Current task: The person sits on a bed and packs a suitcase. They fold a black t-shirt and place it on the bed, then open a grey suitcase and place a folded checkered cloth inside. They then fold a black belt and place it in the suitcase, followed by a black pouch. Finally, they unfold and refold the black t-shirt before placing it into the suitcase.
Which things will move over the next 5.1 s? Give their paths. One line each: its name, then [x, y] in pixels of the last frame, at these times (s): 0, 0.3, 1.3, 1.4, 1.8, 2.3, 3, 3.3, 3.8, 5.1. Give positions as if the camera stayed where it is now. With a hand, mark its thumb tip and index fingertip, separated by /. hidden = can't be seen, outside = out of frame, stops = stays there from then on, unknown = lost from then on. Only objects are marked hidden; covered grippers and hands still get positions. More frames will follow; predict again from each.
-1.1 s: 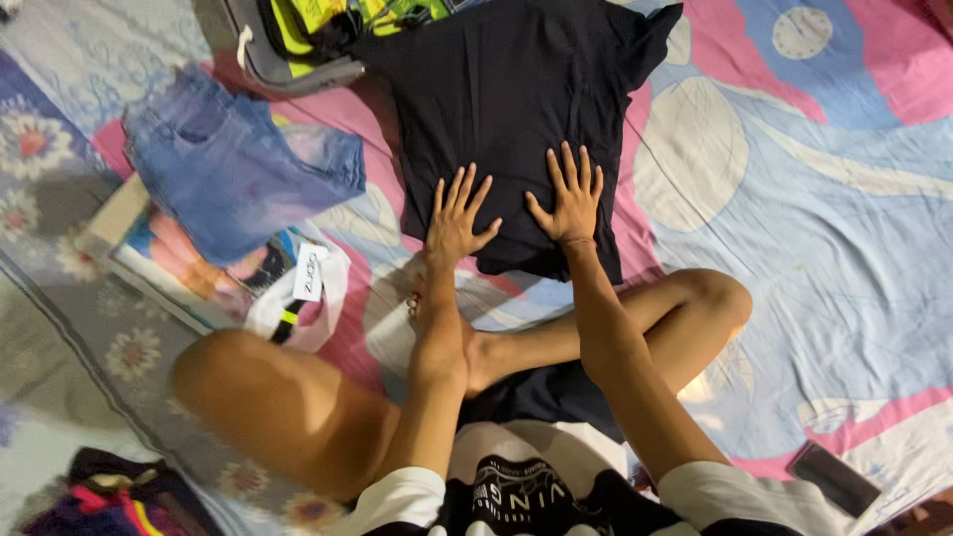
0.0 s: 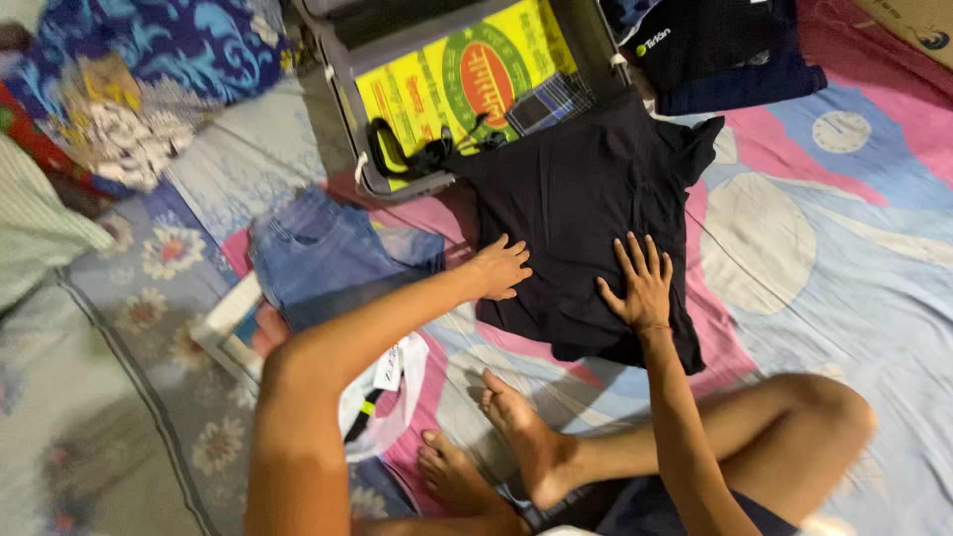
black t-shirt with blue print: [585, 231] [583, 228] [576, 208] [576, 206] [572, 210] [577, 208] [578, 230] [590, 247] [588, 264] [607, 258]
left hand: [509, 294]/[522, 269] [494, 248]/[497, 221] [496, 281]/[490, 272] [497, 286]/[488, 284] [493, 309]/[479, 302] [497, 290]/[487, 306] [499, 344]/[490, 351] [497, 374]/[490, 372] [499, 403]/[484, 406] [546, 333]/[520, 294]
right hand: [597, 277]/[616, 236] [604, 272]/[622, 231] [585, 242]/[610, 201] [579, 233]/[604, 192] [593, 279]/[624, 244] [598, 283]/[627, 251] [676, 305]/[683, 325] [715, 324]/[733, 348] [714, 346]/[738, 358] [586, 182]/[587, 160]

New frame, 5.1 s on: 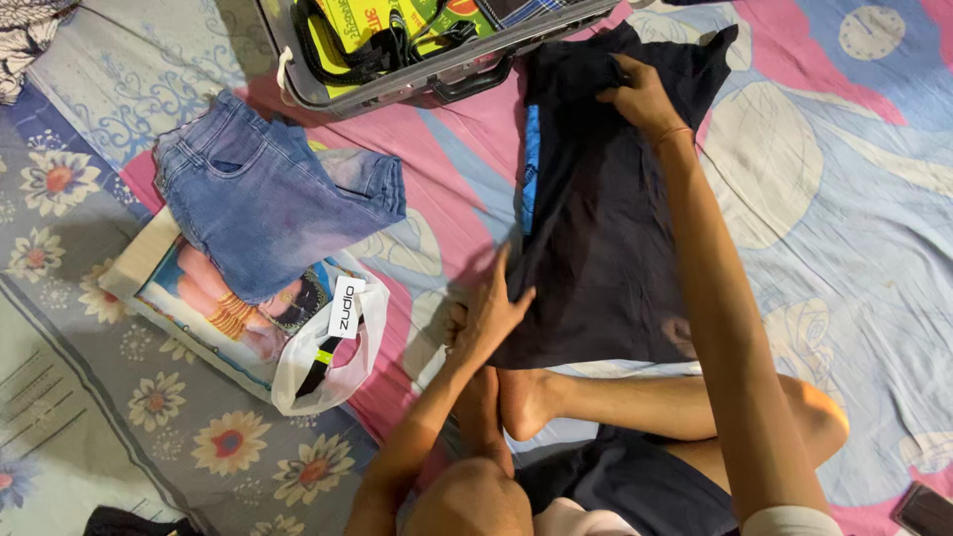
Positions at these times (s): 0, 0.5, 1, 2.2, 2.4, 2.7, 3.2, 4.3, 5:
black t-shirt with blue print: [610, 201] [620, 204] [630, 204] [631, 187] [634, 200] [627, 207] [608, 205] stops
left hand: [533, 286]/[506, 240] [573, 401]/[581, 363] [540, 258]/[535, 252] [679, 211]/[680, 171] [601, 134]/[626, 121] [561, 160]/[576, 159] [634, 264]/[623, 247] [579, 336]/[556, 337] [600, 119]/[591, 127]
right hand: [595, 98]/[598, 65] [623, 90]/[663, 47] [591, 305]/[605, 309] [728, 42]/[728, 50] [651, 79]/[655, 63] [654, 205]/[696, 169] [641, 306]/[662, 290] [647, 333]/[666, 327] [606, 276]/[619, 269]

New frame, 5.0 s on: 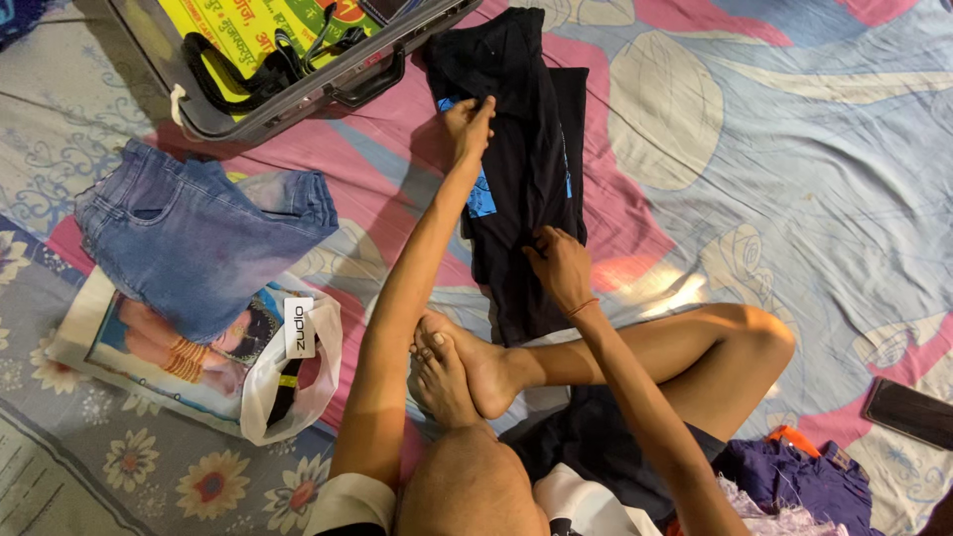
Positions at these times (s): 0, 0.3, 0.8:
left hand: [491, 95]/[487, 104] [449, 88]/[444, 91] [452, 68]/[435, 68]
right hand: [524, 246]/[535, 236] [521, 251]/[523, 244] [552, 271]/[572, 247]

